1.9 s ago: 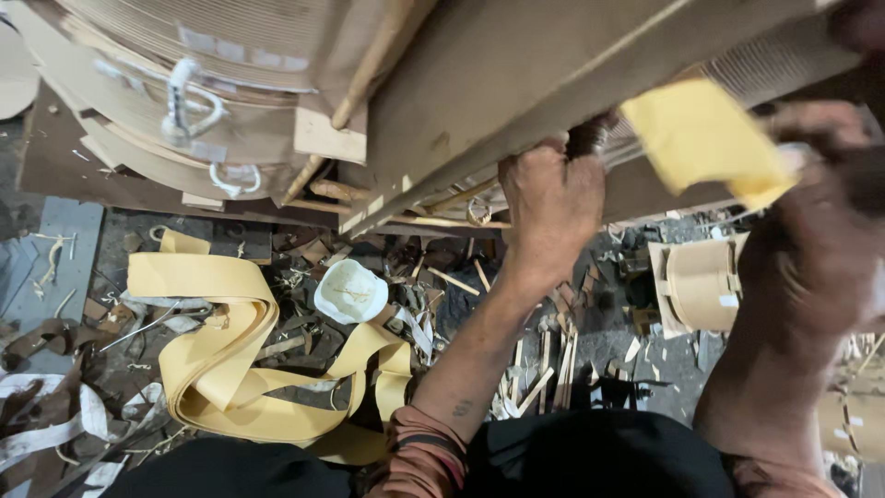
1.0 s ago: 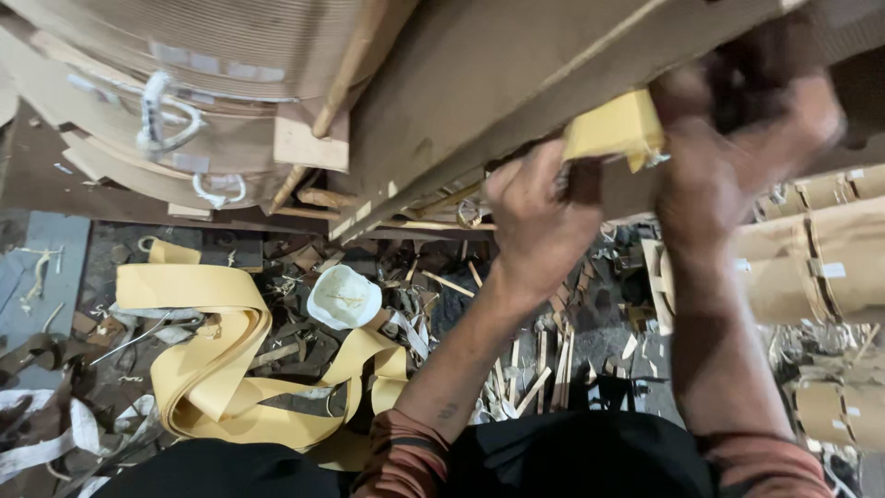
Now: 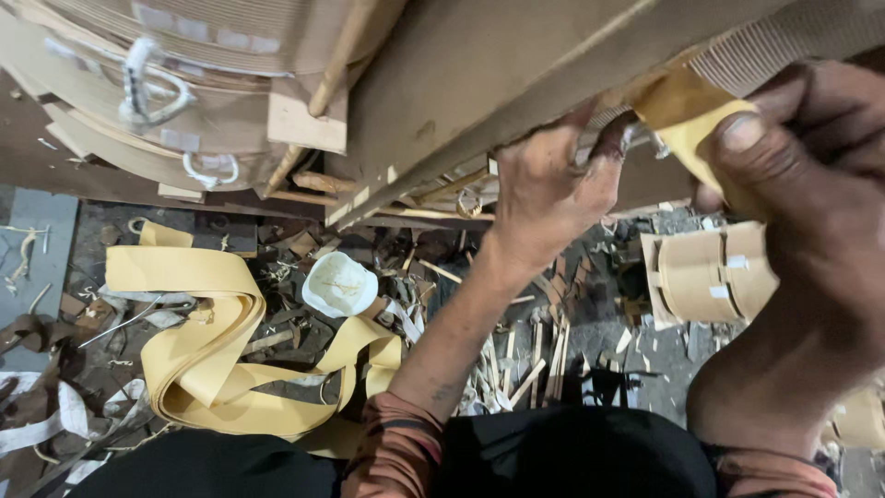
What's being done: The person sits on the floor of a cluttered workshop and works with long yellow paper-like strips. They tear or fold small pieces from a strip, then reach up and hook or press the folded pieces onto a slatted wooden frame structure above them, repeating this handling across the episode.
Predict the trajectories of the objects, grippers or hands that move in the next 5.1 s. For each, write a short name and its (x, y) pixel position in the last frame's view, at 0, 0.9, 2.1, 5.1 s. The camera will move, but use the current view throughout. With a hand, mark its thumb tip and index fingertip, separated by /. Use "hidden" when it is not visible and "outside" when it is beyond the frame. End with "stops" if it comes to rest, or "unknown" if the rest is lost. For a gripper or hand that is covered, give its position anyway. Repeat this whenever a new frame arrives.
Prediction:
short yellow paper strip: (691, 122) (726, 35) (672, 99) hidden
left hand: (610, 142)/(603, 140) (625, 100)/(626, 91) (607, 125)/(611, 91) unknown
right hand: (727, 139)/(730, 139) (696, 72)/(663, 56) (695, 118)/(719, 92) (360, 317)/(363, 289)

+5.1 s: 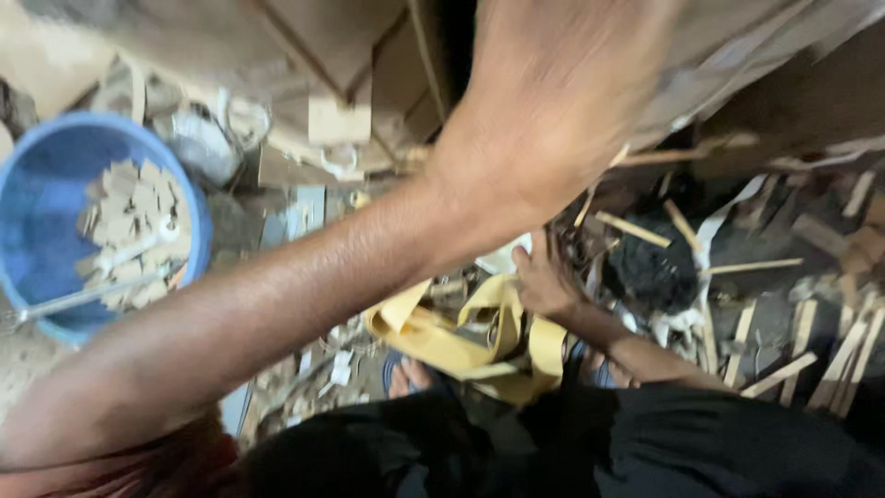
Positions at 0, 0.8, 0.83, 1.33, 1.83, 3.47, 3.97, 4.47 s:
right hand: (516, 273)/(519, 246) outside outside outside outside unknown

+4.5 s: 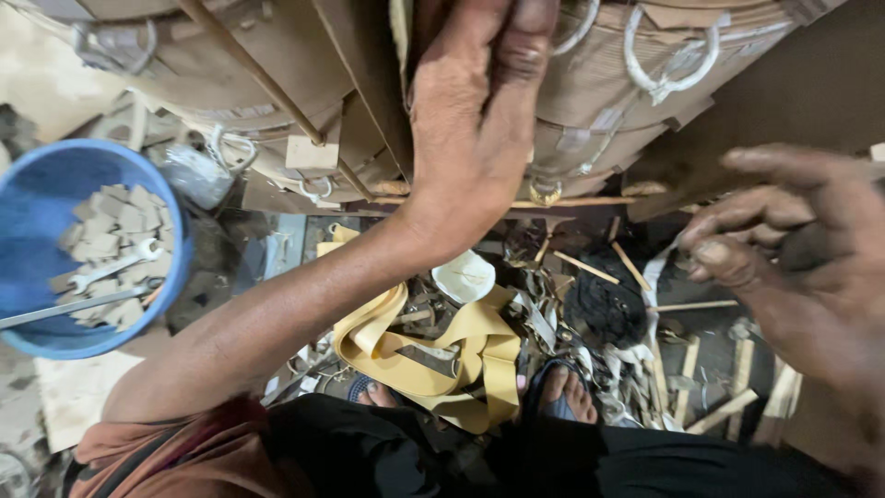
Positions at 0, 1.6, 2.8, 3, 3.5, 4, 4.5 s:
long yellow paper strip: (426, 376) (426, 376) (491, 372) (492, 373) (495, 370) (498, 367) (486, 341)
left hand: (540, 33)/(536, 22) (478, 300)/(496, 277) (461, 403)/(467, 379) (456, 406)/(467, 384) (468, 416)/(473, 386) (476, 414)/(481, 367) (397, 320)/(385, 305)
right hand: (708, 240)/(739, 163) (632, 308)/(635, 271) (562, 214)/(583, 193) (577, 223)/(615, 193) (541, 316)/(556, 286) (534, 352)/(530, 308) (580, 340)/(580, 298)

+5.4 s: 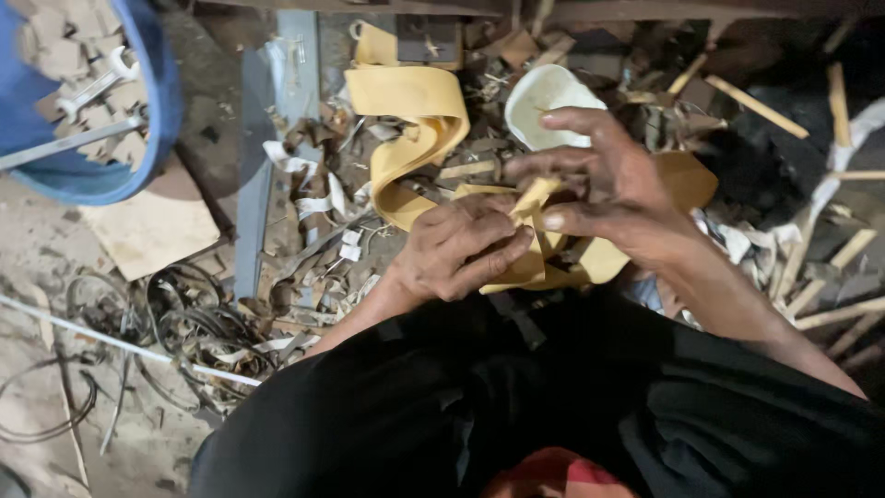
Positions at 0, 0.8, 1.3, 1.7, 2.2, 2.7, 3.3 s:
long yellow paper strip: (542, 221) (607, 216) (631, 214) (633, 192) (591, 199) (599, 199) (604, 194)
left hand: (512, 241)/(524, 233) (568, 233)/(558, 220) (536, 217)/(539, 209) (515, 189)/(516, 179) (538, 259)/(552, 180) (541, 181)/(539, 180) (538, 175)/(551, 177)
right hand: (547, 220)/(552, 127) (701, 188)/(700, 138) (737, 185)/(775, 152) (793, 156)/(848, 148) (646, 245)/(665, 204) (735, 226)/(757, 196) (759, 214)/(786, 204)

